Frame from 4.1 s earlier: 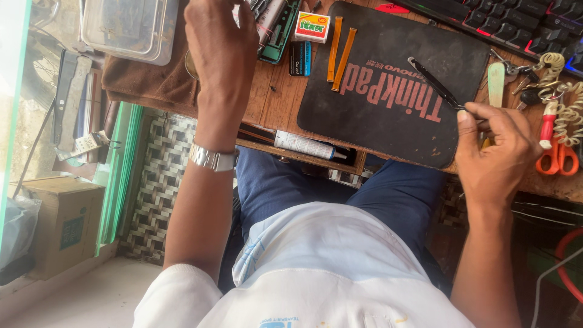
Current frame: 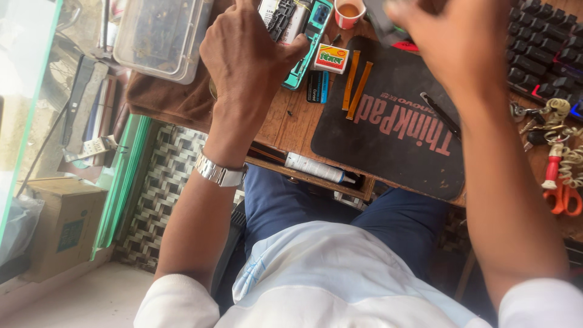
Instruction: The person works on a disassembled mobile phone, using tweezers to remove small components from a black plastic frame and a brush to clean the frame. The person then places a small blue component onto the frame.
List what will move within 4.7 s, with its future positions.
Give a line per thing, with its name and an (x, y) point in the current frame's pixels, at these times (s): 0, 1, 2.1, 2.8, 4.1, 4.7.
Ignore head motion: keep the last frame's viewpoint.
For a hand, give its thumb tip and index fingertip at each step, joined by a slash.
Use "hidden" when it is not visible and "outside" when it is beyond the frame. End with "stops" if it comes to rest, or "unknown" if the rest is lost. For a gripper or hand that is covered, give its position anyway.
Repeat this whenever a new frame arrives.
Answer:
black metal tweezers: (441, 114) (452, 125) (482, 130) (476, 145) (471, 112) (467, 101)
small black plastic phone frame: (386, 23) (406, 146) (409, 149) (415, 137) (415, 125) (415, 125)
disassembled phone bound with rubber bands: (282, 20) (289, 33) (285, 39) stops
left hand: (292, 33)/(256, 9) (308, 51)/(266, 9) (396, 159)/(404, 131) (403, 148)/(412, 117) (407, 119)/(402, 105) (406, 119)/(399, 107)
right hand: (401, 20)/(420, 15) (457, 129)/(467, 128) (466, 129)/(476, 128) (444, 138)/(460, 127) (451, 117)/(458, 110) (445, 113)/(448, 106)

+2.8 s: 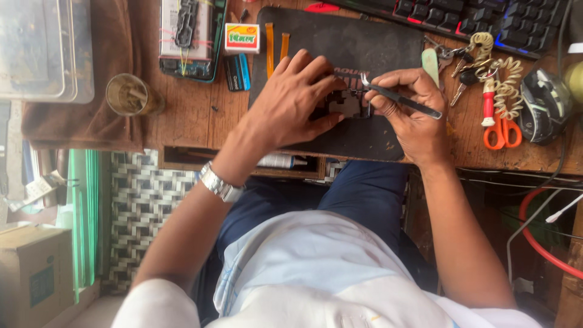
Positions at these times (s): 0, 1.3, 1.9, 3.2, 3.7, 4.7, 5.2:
black metal tweezers: (403, 100) (396, 65) (389, 55) (386, 57) (390, 53) stops
small black plastic phone frame: (349, 104) (347, 91) stops
left hand: (338, 118)/(340, 83) (336, 87)/(328, 73) (335, 87)/(326, 75) (338, 87)/(327, 77) stops
right hand: (374, 99)/(386, 84) (379, 75)/(384, 65) (372, 72)/(374, 64) stops

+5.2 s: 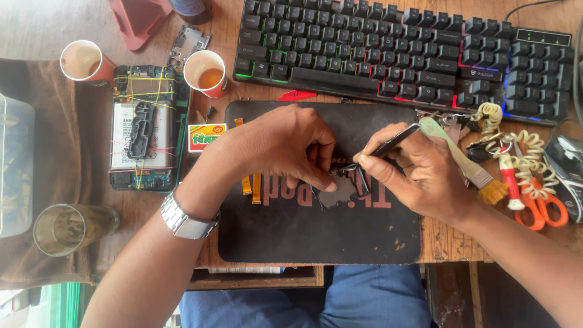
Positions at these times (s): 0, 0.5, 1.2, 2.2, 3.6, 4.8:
black metal tweezers: (386, 147) (403, 150) (391, 162) (390, 162) (400, 158) (398, 159)
right hand: (368, 165)/(368, 153) (376, 165)/(380, 153) (365, 171)/(372, 162) (366, 171)/(372, 161) (373, 166)/(381, 156) (372, 166)/(379, 157)

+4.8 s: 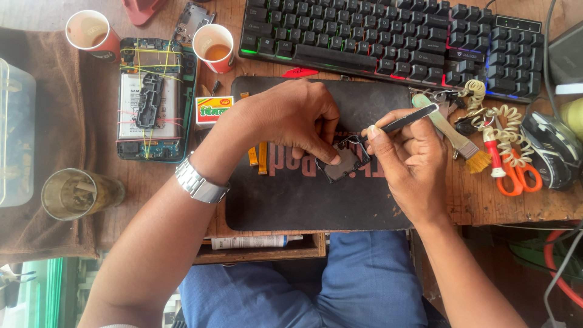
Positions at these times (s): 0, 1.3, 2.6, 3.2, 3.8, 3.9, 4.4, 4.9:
black metal tweezers: (398, 124) (387, 154) (371, 160) stops
small black plastic phone frame: (343, 159) (339, 159) (335, 167) stops
left hand: (331, 163)/(319, 151) (327, 149)/(357, 132) (323, 160)/(348, 144) stops
right hand: (375, 132)/(381, 123) (361, 159)/(368, 149) (344, 167)/(352, 157) stops

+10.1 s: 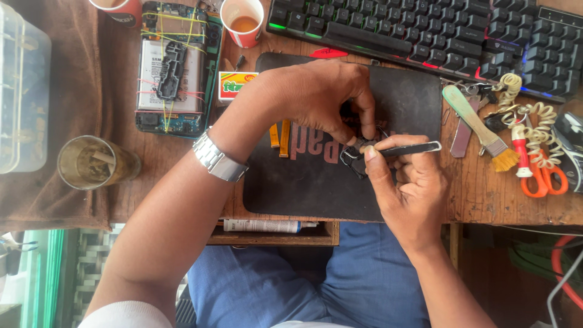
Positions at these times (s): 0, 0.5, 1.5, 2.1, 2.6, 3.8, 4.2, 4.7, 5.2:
black metal tweezers: (402, 149) (412, 152) (425, 130) stops
left hand: (347, 146)/(370, 134) (346, 146)/(369, 136) (342, 162)/(378, 132) stops
right hand: (370, 154)/(381, 146) (380, 154)/(393, 146) (397, 135)/(408, 124) (395, 135)/(404, 124) (394, 133)/(404, 124) (398, 130)/(408, 122) stops

